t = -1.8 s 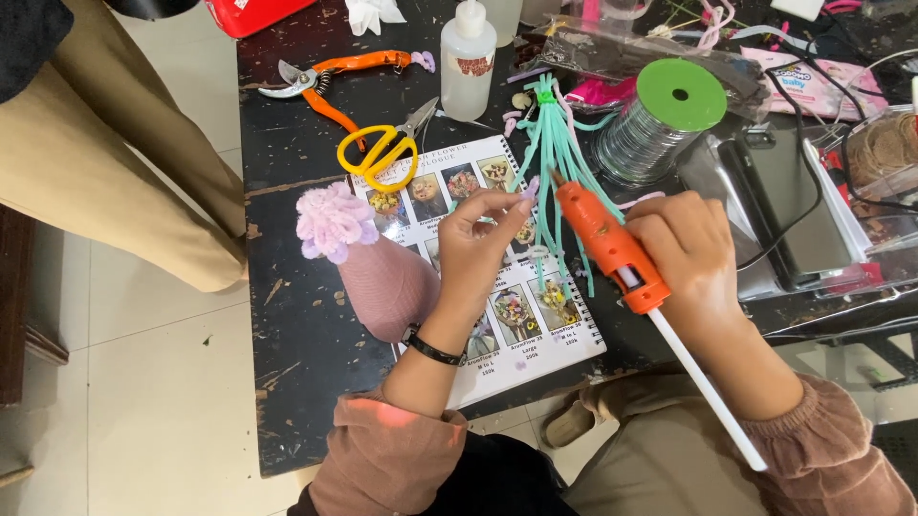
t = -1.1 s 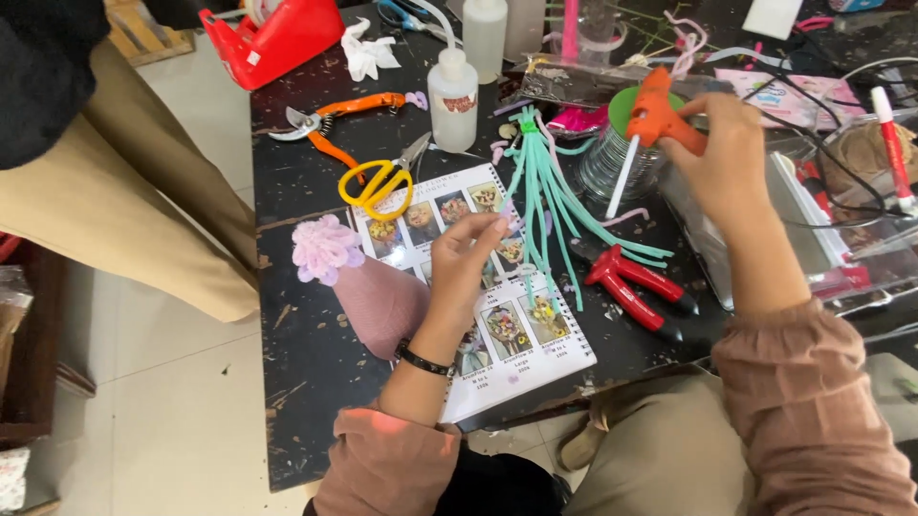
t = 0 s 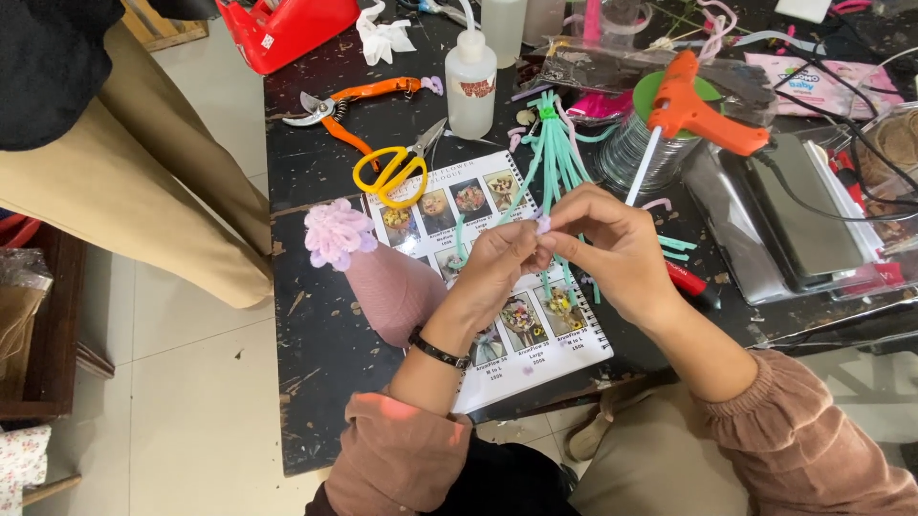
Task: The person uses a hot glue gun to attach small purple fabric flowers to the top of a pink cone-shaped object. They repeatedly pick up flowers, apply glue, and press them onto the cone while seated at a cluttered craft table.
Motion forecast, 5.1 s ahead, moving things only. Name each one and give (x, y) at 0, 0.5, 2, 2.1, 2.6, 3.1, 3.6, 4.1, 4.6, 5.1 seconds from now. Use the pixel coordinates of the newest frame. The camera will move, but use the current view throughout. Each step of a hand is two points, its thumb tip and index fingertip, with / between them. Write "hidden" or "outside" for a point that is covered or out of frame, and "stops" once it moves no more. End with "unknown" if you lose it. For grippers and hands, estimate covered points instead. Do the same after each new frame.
small purple pipe-cleaner petal: (542, 224) (431, 280) (365, 256) (362, 258) (362, 260) (357, 259) (364, 263) hidden hidden hidden
left hand: (534, 225)/(551, 246) (325, 338)/(346, 330) (322, 237)/(323, 207) (338, 262)/(322, 204) (346, 261)/(311, 208) (346, 254)/(312, 207) (350, 256)/(318, 211) (350, 259)/(319, 213) (361, 263)/(328, 209) (350, 270)/(330, 212)
right hand: (536, 239)/(537, 229) (441, 284)/(437, 284) (364, 255)/(390, 279) (361, 255)/(387, 279) (357, 255)/(391, 281) (359, 257)/(392, 275) (363, 257)/(394, 286) (377, 242)/(385, 274) (378, 243)/(390, 274) (368, 257)/(406, 285)

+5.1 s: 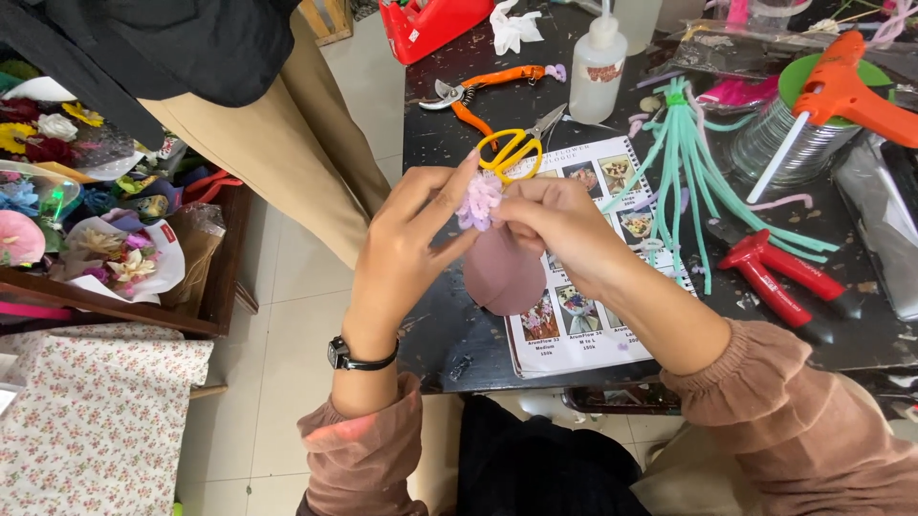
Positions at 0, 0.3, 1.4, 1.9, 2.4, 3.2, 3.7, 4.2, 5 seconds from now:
pink cone-shaped vase with purple flower top: (501, 261) (501, 261) (537, 250) (559, 246) (565, 245) (583, 228) (586, 227) (586, 227) (579, 212)
left hand: (478, 217)/(476, 160) (487, 224)/(477, 159) (530, 182)/(514, 164) (570, 164)/(550, 150) (538, 156)/(547, 132) (607, 141)/(599, 122) (628, 254)/(655, 234) (505, 253)/(504, 238) (536, 186)/(546, 163)
right hand: (493, 208)/(523, 232) (493, 209)/(521, 226) (532, 212)/(538, 202) (576, 190)/(578, 188) (589, 182)/(589, 171) (690, 200)/(683, 193) unknown

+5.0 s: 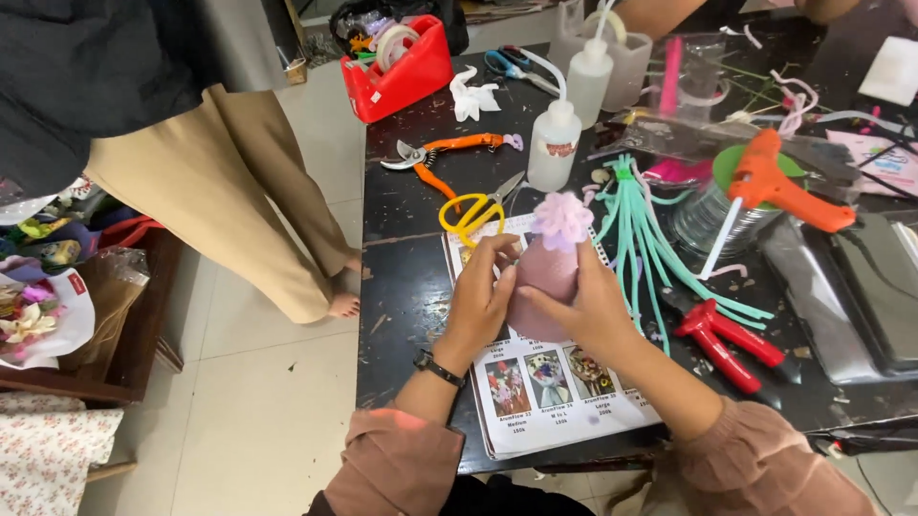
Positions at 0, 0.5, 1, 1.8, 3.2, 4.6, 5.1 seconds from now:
pink cone-shaped vase with purple flower top: (546, 284) (544, 297) (523, 327) (528, 333) stops
bunch of mint-green pipe cleaners: (634, 229) (634, 229) (634, 229) (634, 229) (644, 209) (609, 234) (615, 235)
left hand: (508, 262)/(514, 237) (466, 246)/(488, 241) (458, 245)/(484, 254) (474, 251)/(480, 254) (464, 251)/(466, 272) (470, 254)/(472, 275) (469, 254)/(473, 274)
right hand: (525, 292)/(563, 232) (535, 329)/(559, 267) (528, 387)/(551, 305) (597, 310)/(590, 308) (655, 244)/(633, 219) (622, 290)/(608, 276) (592, 271)/(613, 318)

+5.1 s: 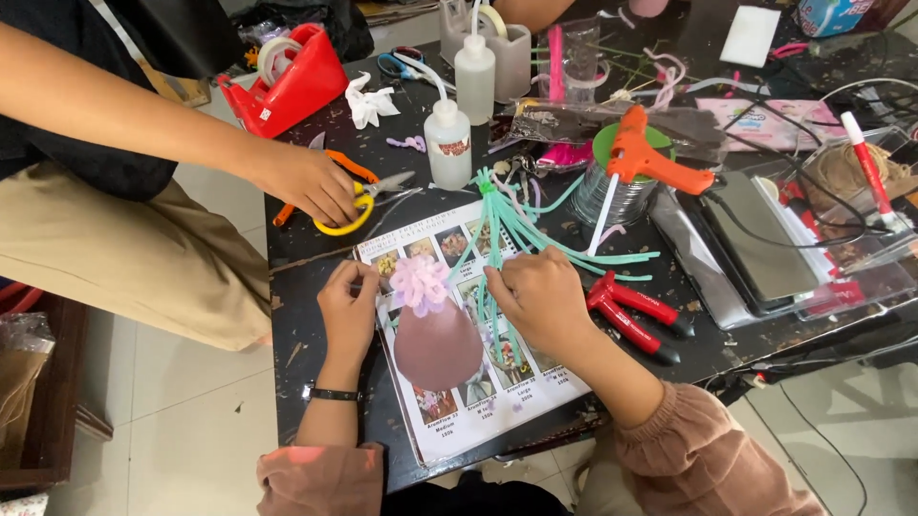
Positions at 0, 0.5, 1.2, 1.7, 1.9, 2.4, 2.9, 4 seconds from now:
left hand: (374, 266)/(382, 285) (375, 266)/(380, 265) (355, 288)/(379, 277) (357, 277)/(364, 263) (359, 276)/(363, 269) (370, 274)/(368, 271) (363, 275)/(365, 273) (378, 269)/(371, 270)
right hand: (490, 265)/(516, 308) (494, 268)/(508, 316) (509, 283)/(478, 292) (520, 290)/(482, 279) (544, 306)/(499, 315) (548, 313)/(530, 326) (579, 320)/(580, 327) (498, 347)/(499, 356)

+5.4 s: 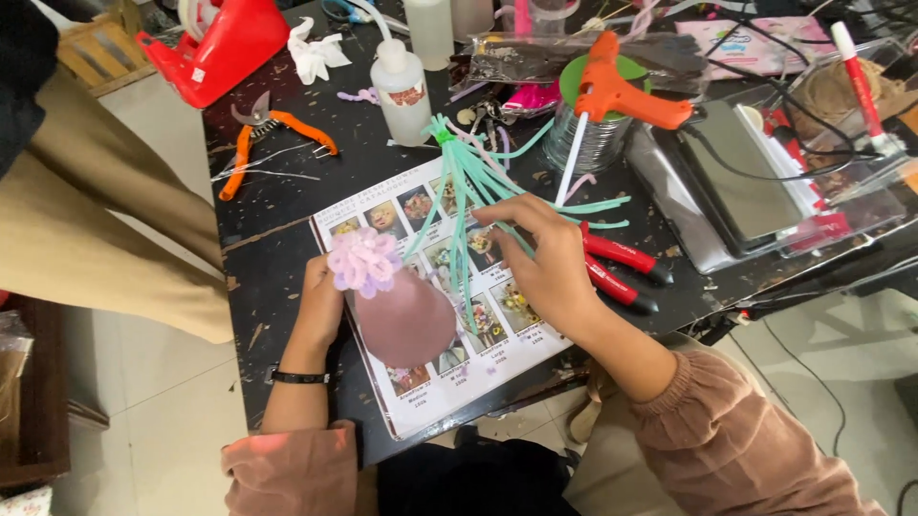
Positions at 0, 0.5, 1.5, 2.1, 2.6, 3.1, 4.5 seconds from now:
left hand: (359, 242)/(379, 264) (361, 249)/(377, 268) (365, 251)/(371, 258) (364, 245)/(356, 233) (370, 249)/(362, 240) (375, 248)/(365, 231) (363, 252)/(354, 241)
right hand: (500, 233)/(474, 213) (501, 278)/(479, 270) (479, 279)/(482, 275) (482, 290)/(470, 256) (496, 284)/(472, 260) (492, 294)/(472, 276) (479, 300)/(466, 284)

